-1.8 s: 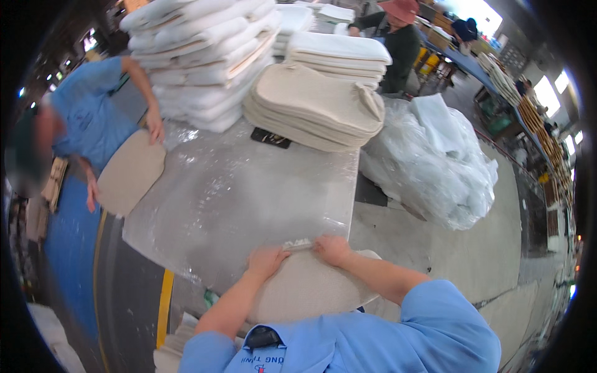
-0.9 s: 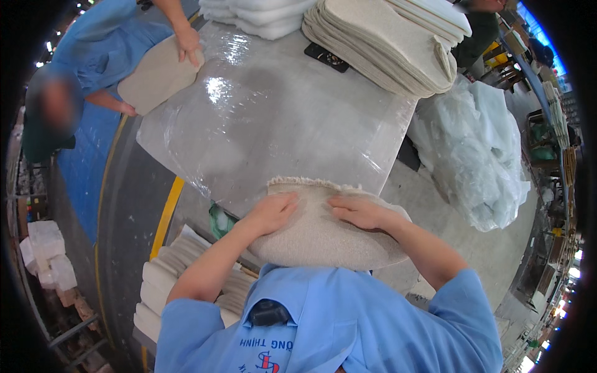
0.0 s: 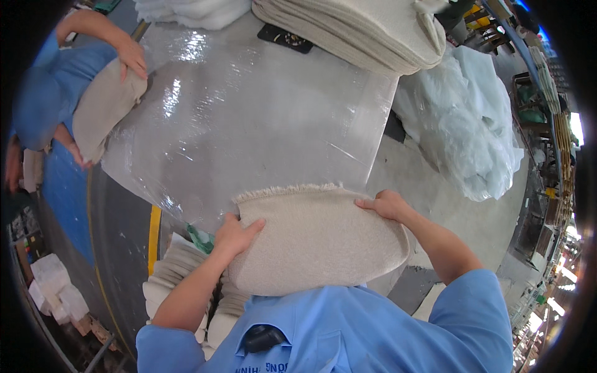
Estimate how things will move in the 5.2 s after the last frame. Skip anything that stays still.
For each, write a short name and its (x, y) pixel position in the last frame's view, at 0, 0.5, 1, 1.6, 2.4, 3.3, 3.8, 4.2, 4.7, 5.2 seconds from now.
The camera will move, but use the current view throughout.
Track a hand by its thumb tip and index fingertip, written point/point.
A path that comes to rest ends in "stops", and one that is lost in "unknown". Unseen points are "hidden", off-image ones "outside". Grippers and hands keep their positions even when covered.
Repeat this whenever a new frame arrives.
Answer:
beige fabric-covered cushion with white padding: (315, 239) (295, 188) (289, 182) (288, 178) (281, 171) (315, 230) (307, 227) (311, 233) (308, 228) (309, 227)
left hand: (263, 224)/(231, 218) (227, 142)/(204, 143) (266, 184)/(256, 156) (260, 169)/(249, 143) (238, 194)/(230, 177) (321, 261)/(318, 229) (251, 213)/(234, 213) (267, 218)/(253, 216) (279, 202)/(269, 205) (266, 203)/(262, 209)
right hand: (356, 204)/(377, 209) (371, 153)/(380, 161) (304, 206)/(307, 173) (303, 210)/(302, 174) (354, 161)/(357, 167) (402, 196)/(380, 191) (348, 186)/(354, 183) (326, 184)/(329, 178) (318, 181)/(323, 175) (316, 173)/(320, 172)

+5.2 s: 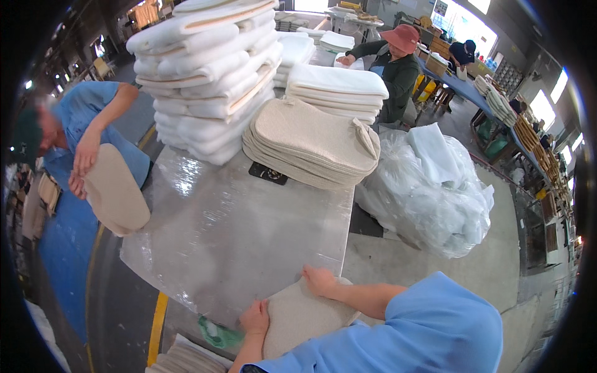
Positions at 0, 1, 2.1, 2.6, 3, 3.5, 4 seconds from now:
beige fabric-covered cushion with white padding: (303, 317) (305, 323) (279, 285) (275, 274) (281, 268) (281, 271) (282, 274)
left hand: (266, 301)/(262, 307) (260, 345)/(255, 346) (195, 260)/(205, 245) (227, 221)/(223, 212) (265, 262)/(260, 250) (272, 250)/(261, 236) (262, 211)/(260, 199)
right hand: (303, 275)/(306, 275) (331, 294)/(356, 290) (362, 253)/(339, 264) (314, 278)/(296, 286) (280, 274)/(279, 270) (281, 254)/(283, 244) (274, 204)/(275, 212)

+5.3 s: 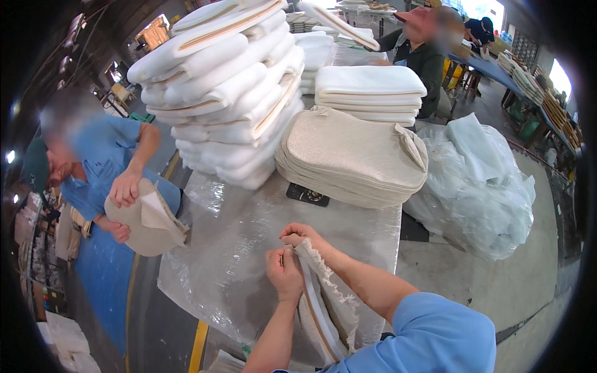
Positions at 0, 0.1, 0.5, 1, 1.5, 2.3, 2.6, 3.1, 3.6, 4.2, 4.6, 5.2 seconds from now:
beige fabric-covered cushion with white padding: (325, 303) (324, 303) (319, 303) (308, 305) (297, 304) (301, 300) (300, 303) (298, 303) (298, 302) (286, 314) (294, 320) (335, 285)
left hand: (288, 250)/(290, 254) (286, 251)/(288, 255) (284, 254)/(286, 255) (274, 262)/(276, 261) (269, 270)/(262, 258) (276, 264)/(276, 256) (275, 265)/(273, 259) (273, 265)/(270, 260) (270, 267)/(269, 264) (253, 305)/(259, 301) (277, 349)/(276, 341) (353, 369)/(304, 333)
right hand: (283, 239)/(281, 238) (282, 239)/(280, 239) (284, 227)/(280, 245) (278, 233)/(271, 248) (275, 268)/(272, 241) (281, 240)/(269, 241) (279, 252)/(268, 242) (274, 251)/(269, 240) (271, 232)/(268, 249) (288, 283)/(274, 292) (309, 316)/(297, 325) (381, 227)/(363, 225)

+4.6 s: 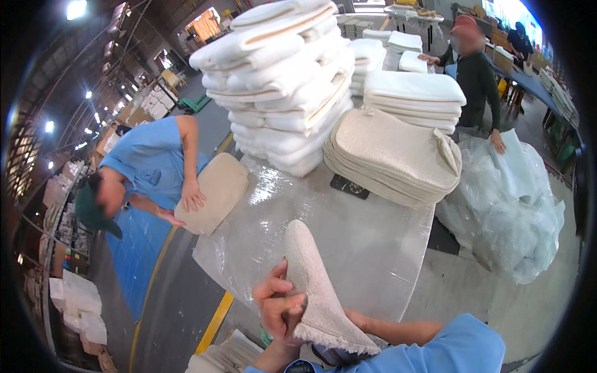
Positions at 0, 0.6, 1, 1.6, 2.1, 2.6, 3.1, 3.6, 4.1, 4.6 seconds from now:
beige fabric-covered cushion with white padding: (319, 297) (363, 267) (360, 298) (322, 304) (332, 306) (357, 296) (358, 294) (348, 305) (344, 284) (361, 291)
left hand: (301, 306)/(302, 300) (364, 339)/(329, 289) (345, 323)/(324, 299) (288, 353)/(269, 337) (285, 356)/(271, 335) (379, 300)/(374, 278) (387, 297)/(381, 275) (295, 337)/(281, 330) (288, 319)/(286, 314) (331, 335)/(343, 334)
right hand: (333, 301)/(319, 309) (414, 225)/(398, 222) (404, 251)/(372, 248) (367, 241)/(365, 244) (388, 240)/(379, 253) (412, 249)/(396, 262) (409, 250)/(391, 265) (401, 247)/(386, 260) (381, 213)/(372, 209) (375, 207)/(366, 206)

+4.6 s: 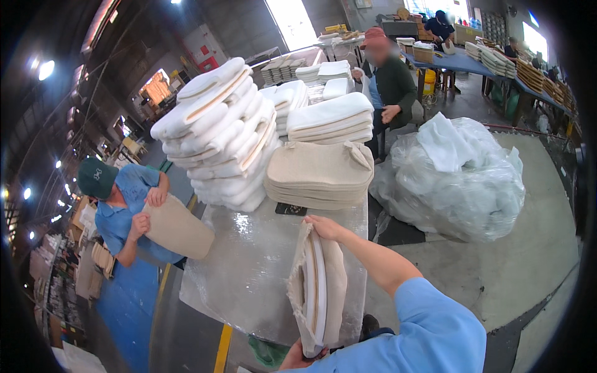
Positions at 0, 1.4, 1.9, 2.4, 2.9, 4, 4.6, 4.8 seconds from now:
beige fabric-covered cushion with white padding: (316, 289) (327, 283) (323, 283) (320, 284) (317, 283) (321, 282) (314, 277) (312, 279)
left hand: (307, 335)/(319, 333) (299, 253)/(304, 249) (300, 238)/(299, 235) (292, 233)/(294, 235) (288, 231)/(293, 231) (294, 242)/(289, 235) (279, 223)/(291, 226) (306, 208)/(315, 220)
right hand: (303, 218)/(300, 221) (307, 223)/(308, 218) (302, 225)/(304, 225) (303, 230)/(303, 230) (303, 229)/(300, 220) (298, 239)/(295, 238) stops

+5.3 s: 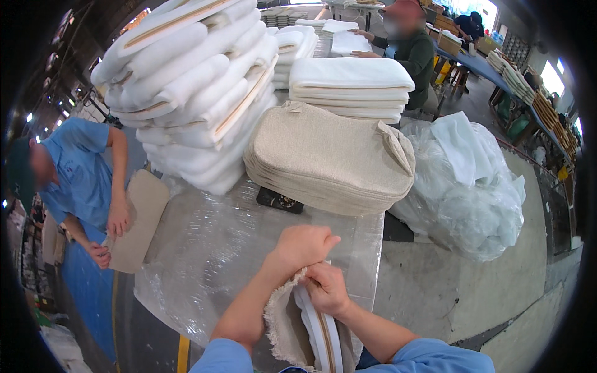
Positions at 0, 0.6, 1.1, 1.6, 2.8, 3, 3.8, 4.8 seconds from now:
left hand: (335, 239)/(322, 242) (290, 234)/(315, 238) (337, 232)/(327, 237) (297, 222)/(316, 228) (294, 237)/(308, 239) (305, 215)/(320, 224) (295, 242)/(309, 238) (300, 257)/(305, 248)
right hand: (302, 277)/(301, 276) (318, 275)/(310, 277) (300, 277)/(299, 274) (308, 277)/(303, 276) (297, 277)/(297, 273) (293, 279)/(294, 275) (296, 277)/(296, 273) (299, 285)/(299, 281)

